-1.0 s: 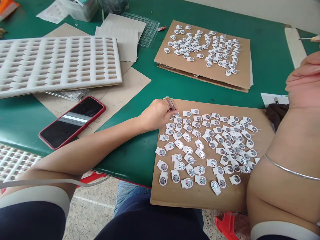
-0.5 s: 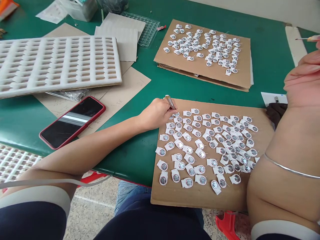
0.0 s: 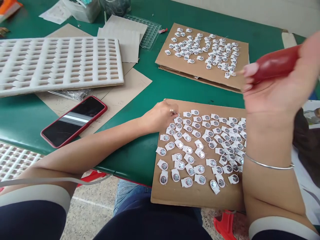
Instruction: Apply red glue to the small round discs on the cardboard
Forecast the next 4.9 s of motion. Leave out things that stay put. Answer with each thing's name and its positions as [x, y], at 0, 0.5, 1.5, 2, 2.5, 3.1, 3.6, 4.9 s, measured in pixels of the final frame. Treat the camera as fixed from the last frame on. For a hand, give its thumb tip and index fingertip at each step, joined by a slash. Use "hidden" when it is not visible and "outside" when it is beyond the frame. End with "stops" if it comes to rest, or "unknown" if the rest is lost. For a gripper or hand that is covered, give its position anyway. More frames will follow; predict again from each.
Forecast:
red glue squeeze bottle: [278, 64] [196, 96] [191, 101] [191, 101] [191, 101] [192, 99] [194, 98] [228, 76]
thin metal pick tool: [174, 111] [176, 131] [176, 136] [176, 137] [176, 137] [176, 137] [175, 136] [165, 111]
left hand: [176, 114]/[176, 117] [175, 126]/[174, 130] [177, 125]/[174, 130] [177, 125]/[174, 131] [177, 125]/[174, 131] [177, 124]/[175, 130] [177, 125]/[174, 130] [173, 115]/[172, 117]
right hand: [300, 39]/[260, 66] [187, 92]/[192, 94] [180, 100]/[187, 98] [179, 100]/[187, 98] [180, 99]/[188, 98] [181, 97]/[189, 97] [183, 96]/[191, 97] [227, 61]/[216, 75]

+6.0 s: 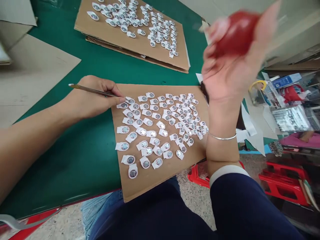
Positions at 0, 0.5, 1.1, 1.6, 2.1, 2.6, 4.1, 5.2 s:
red glue squeeze bottle: [237, 35] [158, 98] [152, 99] [151, 99] [152, 99] [154, 98] [156, 96] [156, 96]
thin metal pick tool: [97, 91] [105, 94] stops
right hand: [264, 19]/[217, 24] [148, 99]/[153, 92] [142, 102]/[147, 92] [142, 102]/[147, 93] [143, 101]/[147, 94] [145, 100]/[148, 94] [148, 96]/[150, 92] [147, 96]/[150, 91]

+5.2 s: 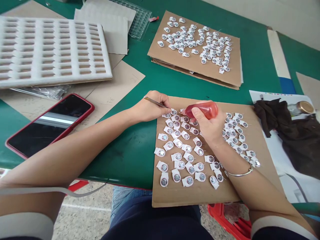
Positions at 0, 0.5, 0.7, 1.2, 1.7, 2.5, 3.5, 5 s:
red glue squeeze bottle: [202, 111] [284, 86] [314, 65] [307, 60] [294, 64] [215, 91] [205, 96] [207, 94]
thin metal pick tool: [157, 103] [144, 80] [157, 87] [175, 116] [175, 116] [181, 130] stops
left hand: [170, 111]/[168, 111] [169, 89]/[163, 88] [179, 93]/[174, 94] [188, 115]/[186, 115] [185, 114]/[184, 116] [186, 120]/[183, 126] stops
right hand: [194, 110]/[196, 105] [317, 72]/[274, 80] outside/[306, 59] outside/[282, 67] outside/[273, 68] [209, 84]/[207, 91] [194, 93]/[197, 97] [198, 90]/[201, 94]

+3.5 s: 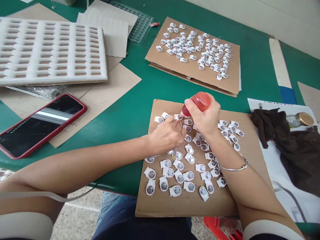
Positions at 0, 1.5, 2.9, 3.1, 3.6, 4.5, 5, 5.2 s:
thin metal pick tool: [174, 139] [174, 136] [166, 119] [166, 119] [165, 116] [164, 115] stops
left hand: [180, 128]/[176, 134] [178, 128]/[176, 133] [177, 120]/[177, 122] stops
right hand: [186, 101]/[190, 104] [190, 97]/[195, 101] [190, 100]/[197, 101] [190, 100]/[197, 101] [188, 100]/[196, 102] stops

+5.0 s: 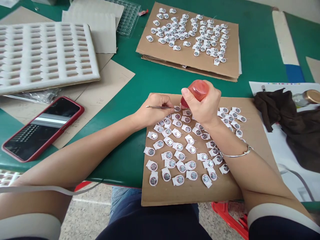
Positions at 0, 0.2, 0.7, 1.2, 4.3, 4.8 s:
red glue squeeze bottle: [196, 92] [195, 92] [195, 93] [194, 93] [302, 45] [300, 45]
thin metal pick tool: [160, 107] [160, 107] [160, 107] [160, 107] [172, 102] [173, 103]
left hand: [173, 110]/[173, 112] [173, 110]/[173, 112] [174, 110]/[173, 112] [173, 110]/[172, 112] [184, 105]/[182, 106] [185, 105]/[183, 107]
right hand: [182, 90]/[191, 91] [182, 90]/[190, 92] [181, 91]/[189, 92] [181, 91]/[189, 91] outside/[290, 50] outside/[289, 50]

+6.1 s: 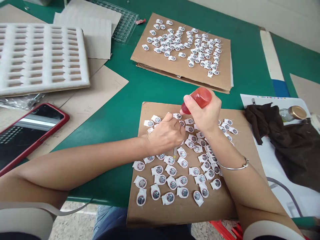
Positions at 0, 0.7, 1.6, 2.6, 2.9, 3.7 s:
red glue squeeze bottle: [198, 99] [195, 101] [196, 100] [199, 98] [198, 99] [218, 92]
thin metal pick tool: [176, 141] [176, 141] [176, 140] [174, 138] [171, 134] [168, 126]
left hand: [179, 126]/[175, 132] [180, 127]/[175, 133] [178, 127]/[175, 133] [178, 125]/[173, 132] [176, 124]/[173, 128] [175, 121]/[176, 124]
right hand: [185, 98]/[189, 100] [182, 99]/[188, 102] [184, 97]/[190, 101] [186, 96]/[192, 97] [184, 96]/[193, 97] [206, 84]/[205, 92]

